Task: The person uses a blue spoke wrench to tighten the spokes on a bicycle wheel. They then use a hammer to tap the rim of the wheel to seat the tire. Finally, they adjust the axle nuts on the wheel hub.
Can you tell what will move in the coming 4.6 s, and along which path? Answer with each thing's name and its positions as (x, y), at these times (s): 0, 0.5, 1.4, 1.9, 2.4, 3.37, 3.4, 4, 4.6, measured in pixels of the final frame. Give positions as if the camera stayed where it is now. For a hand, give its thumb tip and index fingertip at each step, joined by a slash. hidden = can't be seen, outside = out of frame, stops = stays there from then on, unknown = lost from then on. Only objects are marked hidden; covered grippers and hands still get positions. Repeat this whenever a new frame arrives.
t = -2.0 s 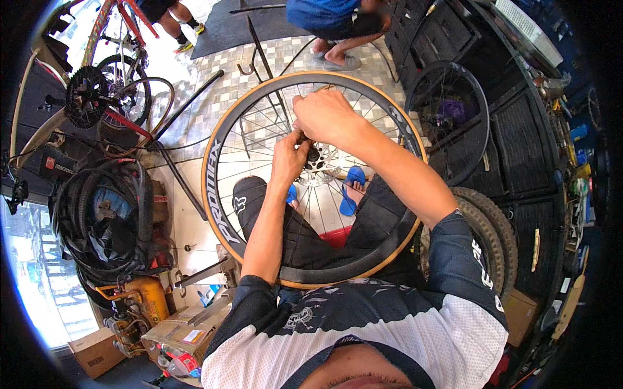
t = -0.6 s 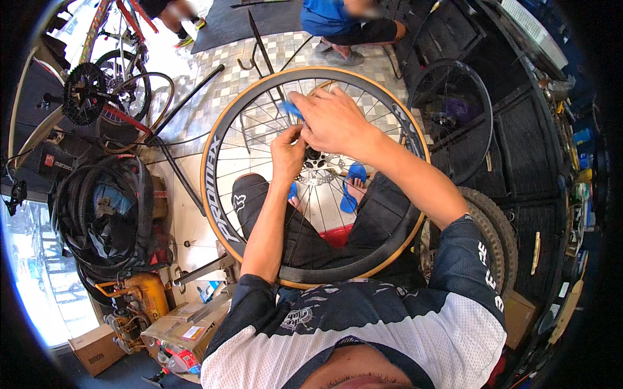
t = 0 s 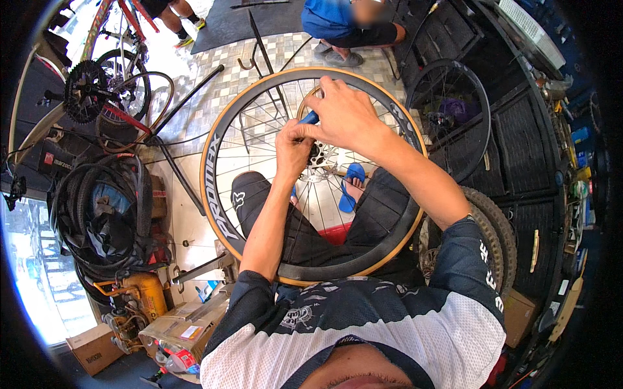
blue T-handle wrench: (310, 119) (295, 114) (313, 118) (312, 117) (311, 140) (308, 122) (308, 123) (322, 122) (317, 127)
left hand: (308, 135)/(307, 131) (308, 129)/(310, 122) (318, 140)/(319, 139) (315, 153)/(314, 140) (315, 151)/(312, 143) (321, 144)/(318, 140) (321, 143)/(318, 140) (317, 140)/(319, 138) (313, 146)/(313, 134)
right hand: (296, 134)/(315, 106) (310, 119)/(286, 103) (319, 128)/(313, 112) (278, 142)/(298, 109) (284, 145)/(299, 133) (309, 125)/(302, 116) (311, 130)/(302, 117) (327, 126)/(318, 104) (306, 142)/(315, 113)

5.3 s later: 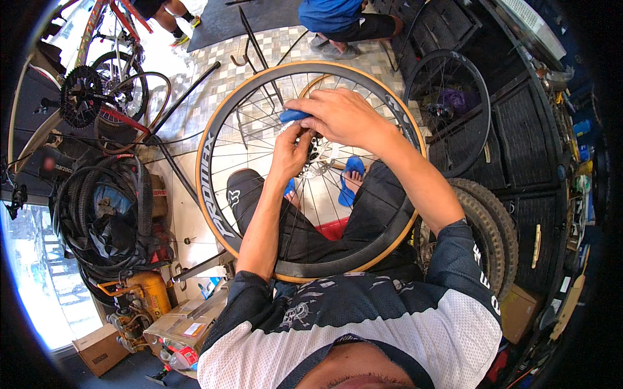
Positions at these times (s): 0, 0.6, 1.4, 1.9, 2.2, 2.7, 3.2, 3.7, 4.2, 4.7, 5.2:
blue T-handle wrench: (295, 116) (295, 109) (305, 114) (311, 117) (305, 111) (307, 120) (298, 123) (307, 117) (304, 127) (324, 84) (290, 107)
left hand: (309, 133)/(311, 129) (309, 127)/(311, 123) (308, 132)/(310, 133) (307, 129)/(310, 125) (303, 134)/(307, 129) (315, 131)/(311, 128) (312, 130)/(314, 128) (317, 131)/(317, 127) (313, 132)/(317, 127) (320, 128)/(315, 120) (278, 119)/(277, 110)
right hand: (307, 122)/(293, 108) (303, 117)/(292, 101) (292, 133)/(303, 133) (305, 130)/(314, 101) (307, 130)/(331, 108) (320, 115)/(306, 111) (314, 123)/(302, 117) (324, 115)/(304, 111) (318, 124)/(295, 122) (322, 83)/(320, 75) (303, 106)/(279, 89)

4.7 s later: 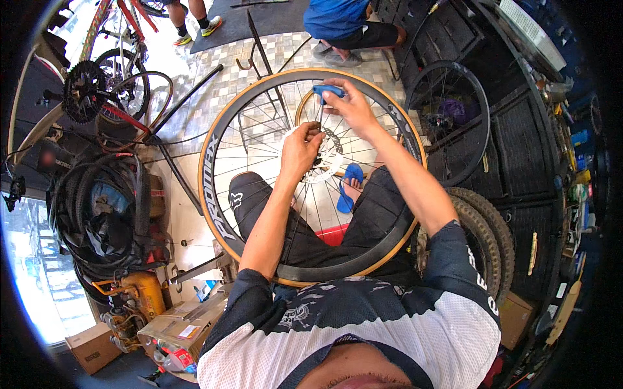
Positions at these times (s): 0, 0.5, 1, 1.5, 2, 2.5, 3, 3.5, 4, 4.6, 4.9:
blue T-handle wrench: (328, 92) (294, 114) (299, 129) (299, 136) (302, 136) (299, 135) (296, 133) (310, 146) (311, 146) (311, 148) (309, 151)
left hand: (322, 135)/(317, 127) (281, 125)/(281, 117) (300, 143)/(297, 132) (298, 146)/(298, 131) (303, 143)/(302, 130) (308, 137)/(291, 136) (301, 144)/(292, 126) (313, 153)/(310, 136) (313, 154)/(312, 138) (312, 158)/(310, 144) (312, 162)/(303, 154)
right hand: (326, 91)/(324, 83) (307, 113)/(284, 96) (308, 137)/(296, 116) (308, 150)/(307, 135) (316, 153)/(318, 144) (292, 92)/(286, 85) (295, 125)/(299, 115) (335, 158)/(337, 154) (332, 161)/(336, 157) (326, 159)/(327, 152) (323, 149)/(322, 143)

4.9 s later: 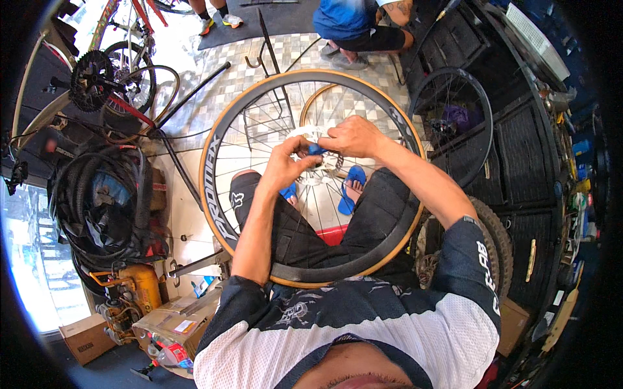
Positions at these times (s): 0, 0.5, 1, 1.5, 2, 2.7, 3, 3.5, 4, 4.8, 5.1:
blue T-handle wrench: (314, 150) (291, 139) (300, 140) (310, 124) (304, 129) (297, 132) (303, 141) (313, 131) (305, 127) (312, 198) (312, 198)
left hand: (318, 161)/(309, 153) (306, 134)/(288, 133) (293, 128)/(288, 128) (305, 145)/(305, 136) (305, 152)/(305, 146) (313, 147)/(309, 136) (307, 146)/(308, 140) (309, 150)/(315, 145) (307, 148)/(308, 145) (322, 149)/(313, 144) (313, 145)/(310, 145)
right hand: (329, 149)/(328, 143) (305, 128)/(291, 115) (303, 143)/(299, 130) (306, 136)/(311, 124) (311, 129)/(301, 127) (304, 150)/(301, 111) (287, 174)/(286, 136) (308, 110)/(310, 102) (300, 132)/(313, 82) (332, 136)/(338, 125) (362, 144)/(368, 132)

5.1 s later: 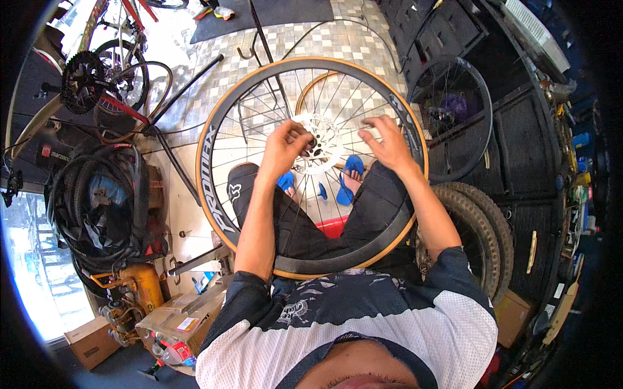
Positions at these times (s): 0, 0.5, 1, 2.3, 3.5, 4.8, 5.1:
black Promax bicycle wheel with tan tire and disc rotor: (312, 161) (307, 167) (324, 163) (377, 149) (381, 141) (313, 165) (315, 162)
blue T-handle wrench: (322, 192) (322, 192) (322, 192) hidden hidden (239, 114) (263, 97)
left hand: (309, 136)/(306, 135) (229, 148)/(224, 154) (168, 164)/(171, 168) (302, 191)/(290, 178) (294, 141)/(295, 142) (243, 114)/(231, 90) (280, 100)/(259, 71)
right hand: (361, 134)/(366, 121) (340, 181)/(349, 154) (359, 153)/(369, 148) (426, 138)/(429, 139) (425, 138)/(428, 142) (348, 152)/(351, 150) (350, 137)/(354, 121)

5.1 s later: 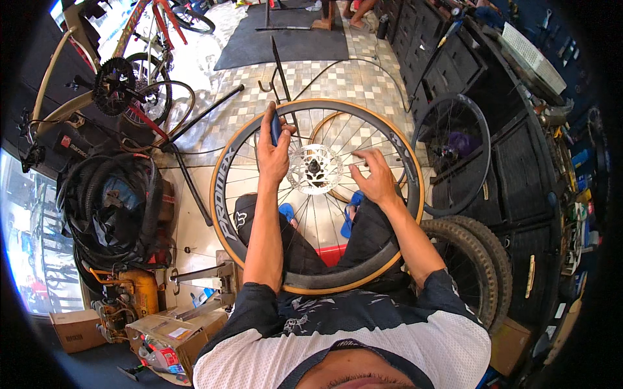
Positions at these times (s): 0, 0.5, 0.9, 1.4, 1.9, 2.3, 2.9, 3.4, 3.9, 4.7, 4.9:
blue T-handle wrench: (275, 128) (299, 128) (315, 113) (314, 122) (302, 132) (310, 129) (304, 129) (306, 132) (317, 135) (324, 142) (321, 145)
left hand: (290, 131)/(273, 104) (309, 138)/(288, 107) (311, 148)/(313, 138) (312, 150)/(314, 143) (314, 151)/(315, 146) (317, 148)/(316, 147) (319, 146)/(317, 141) (317, 147)/(312, 144) (315, 151)/(312, 144) (318, 167)/(314, 160) (316, 167)/(311, 162)
right hand: (351, 168)/(354, 154) (309, 140)/(300, 104) (314, 129)/(308, 99) (316, 136)/(307, 112) (315, 137)/(299, 125) (314, 128)/(312, 118) (319, 135)/(306, 121) (317, 145)/(318, 135) (310, 144)/(314, 137) (315, 156)/(314, 150) (312, 160)/(312, 147)

